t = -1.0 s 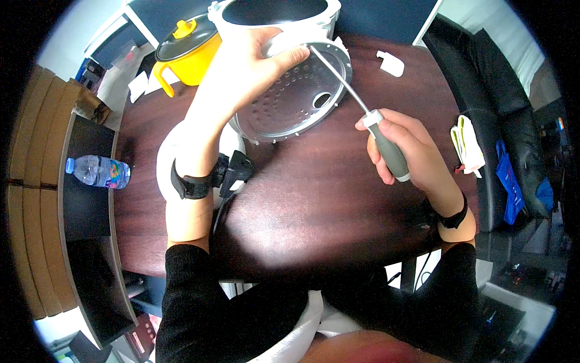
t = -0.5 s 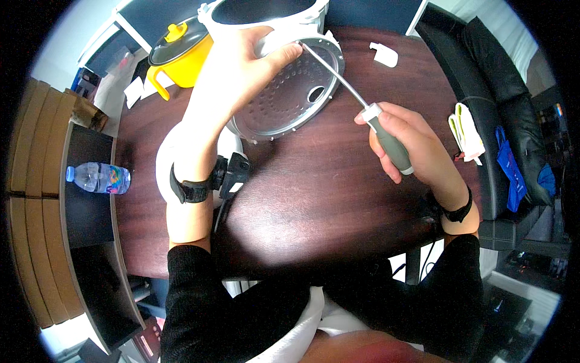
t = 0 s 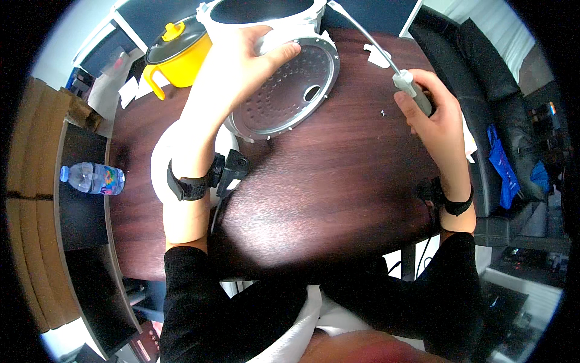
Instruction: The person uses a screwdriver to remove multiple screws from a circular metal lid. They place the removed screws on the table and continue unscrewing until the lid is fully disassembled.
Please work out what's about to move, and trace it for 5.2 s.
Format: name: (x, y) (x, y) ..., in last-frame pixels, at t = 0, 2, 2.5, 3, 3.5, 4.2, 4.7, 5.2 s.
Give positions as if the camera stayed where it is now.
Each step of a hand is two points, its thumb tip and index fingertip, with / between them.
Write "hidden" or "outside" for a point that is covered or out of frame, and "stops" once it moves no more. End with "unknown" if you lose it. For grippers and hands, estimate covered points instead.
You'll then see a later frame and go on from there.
screwdriver with gray and white handle: (398, 74) (376, 104) (376, 105) (371, 107) (369, 104) (355, 112) (386, 88) (365, 113)
left hand: (300, 49)/(269, 33) (300, 48)/(272, 28) (301, 47)/(273, 30) (301, 47)/(274, 32) (297, 46)/(272, 37) (303, 55)/(273, 29) (299, 53)/(278, 43) (300, 53)/(280, 42)
right hand: (394, 97)/(399, 81) (386, 113)/(369, 118) (384, 113)/(368, 119) (378, 113)/(362, 120) (374, 106)/(362, 124) (358, 119)/(353, 136) (388, 104)/(396, 81) (372, 115)/(368, 140)

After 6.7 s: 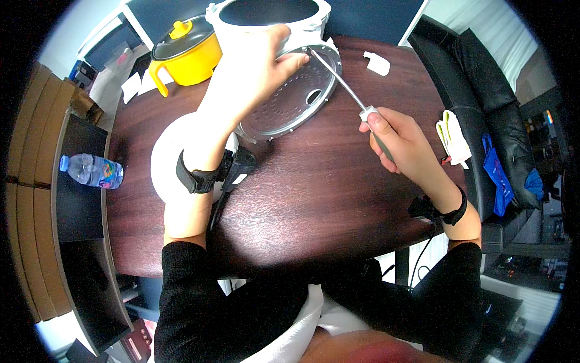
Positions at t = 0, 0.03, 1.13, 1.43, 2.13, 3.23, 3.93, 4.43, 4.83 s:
screwdriver with gray and white handle: (364, 111) (364, 111) (341, 128) (340, 129) (382, 80) (382, 78) (368, 96) (363, 118) (362, 109)
right hand: (371, 114)/(365, 135) (370, 114)/(365, 136) (344, 124)/(331, 153) (348, 122)/(328, 154) (382, 97)/(398, 88) (381, 95)/(398, 86) (364, 109)/(386, 115) (365, 118)/(369, 151) (360, 109)/(371, 145)

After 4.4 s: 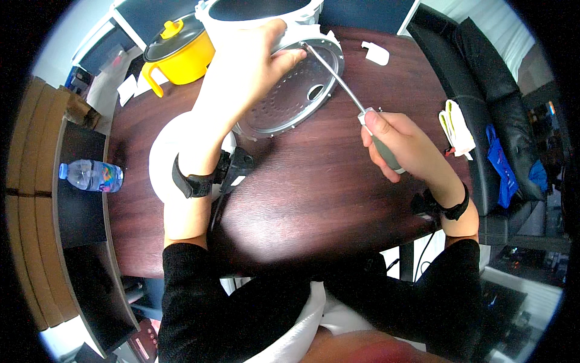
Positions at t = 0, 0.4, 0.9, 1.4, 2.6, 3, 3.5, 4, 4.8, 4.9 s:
screwdriver with gray and white handle: (363, 112) (361, 103) (356, 103) (368, 103) (356, 111) (379, 89) (374, 90) (365, 110) (355, 113) (356, 113)
right hand: (365, 112)/(371, 146) (359, 103)/(372, 140) (352, 109)/(370, 131) (371, 107)/(380, 130) (354, 115)/(363, 143) (378, 102)/(397, 112) (369, 103)/(391, 105) (370, 108)/(374, 137) (365, 109)/(359, 141) (365, 109)/(359, 141)

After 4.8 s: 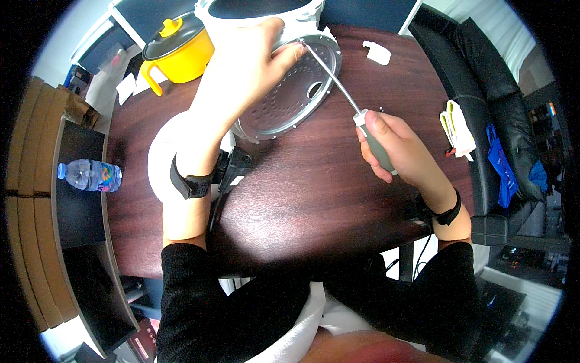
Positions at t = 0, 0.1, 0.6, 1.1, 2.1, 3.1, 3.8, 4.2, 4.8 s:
screwdriver with gray and white handle: (358, 113) (359, 112) (370, 96) (378, 103) (360, 110) (377, 146) (354, 159) stops
left hand: (305, 53)/(277, 26) (305, 53)/(277, 26) (303, 51)/(277, 29) (304, 47)/(278, 32) (306, 50)/(277, 27) (305, 49)/(276, 31) (300, 47)/(280, 36) (301, 47)/(283, 30) (300, 47)/(280, 37)
right hand: (368, 108)/(361, 140) (368, 109)/(362, 140) (367, 109)/(379, 117) (384, 106)/(385, 134) (367, 107)/(365, 141) (376, 153)/(391, 158) (306, 46)/(318, 45) stops

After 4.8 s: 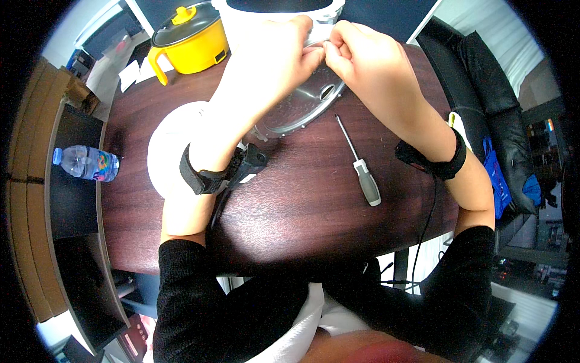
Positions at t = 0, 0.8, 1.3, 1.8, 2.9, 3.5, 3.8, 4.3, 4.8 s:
round perforated metal lid with white rim: (299, 88) (304, 85) (303, 83) (307, 81) (324, 74) (307, 72) (298, 68) (305, 69) (299, 73)
screwdriver with gray and white handle: (359, 162) (359, 162) (359, 162) (359, 162) (359, 162) (359, 162) (359, 162) (359, 164) (394, 130)
small silver screw: (324, 43) (374, 100) (387, 119) (393, 121) (393, 121) (393, 121) (393, 121) (393, 121) hidden
left hand: (319, 47)/(299, 36) (318, 41)/(292, 40) (319, 48)/(289, 27) (320, 50)/(291, 23) (330, 60)/(315, 34) (310, 57)/(287, 41) (303, 45)/(285, 24) (317, 47)/(297, 23) (309, 43)/(295, 34)
right hand: (327, 49)/(339, 45) (398, 104)/(405, 105) (390, 119)/(395, 126) (384, 98)/(389, 100) (358, 58)/(362, 37) (358, 50)/(353, 37) (365, 68)/(367, 62) (355, 182)/(377, 175) (398, 144)/(388, 149)

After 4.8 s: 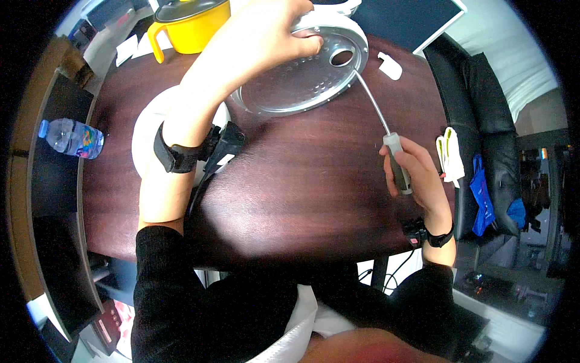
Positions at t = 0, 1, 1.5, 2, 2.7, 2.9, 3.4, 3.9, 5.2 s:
round perforated metal lid with white rim: (300, 65) (302, 65) (302, 64) (303, 67) (303, 68) (306, 68) (303, 70) (302, 78) (322, 55)
screwdriver with gray and white handle: (391, 137) (369, 119) (366, 117) (375, 116) (376, 120) (376, 122) (379, 119) (382, 126) (376, 112)
left hand: (316, 36)/(303, 25) (321, 42)/(307, 14) (320, 39)/(305, 17) (321, 44)/(308, 16) (320, 44)/(308, 12) (318, 43)/(307, 16) (314, 43)/(307, 15) (320, 48)/(308, 17) (326, 32)/(304, 23)
right hand: (393, 152)/(381, 155) (376, 129)/(357, 142) (374, 129)/(356, 141) (383, 124)/(368, 139) (391, 122)/(372, 147) (389, 127)/(371, 150) (384, 128)/(375, 146) (398, 126)/(378, 158) (389, 113)/(370, 138)

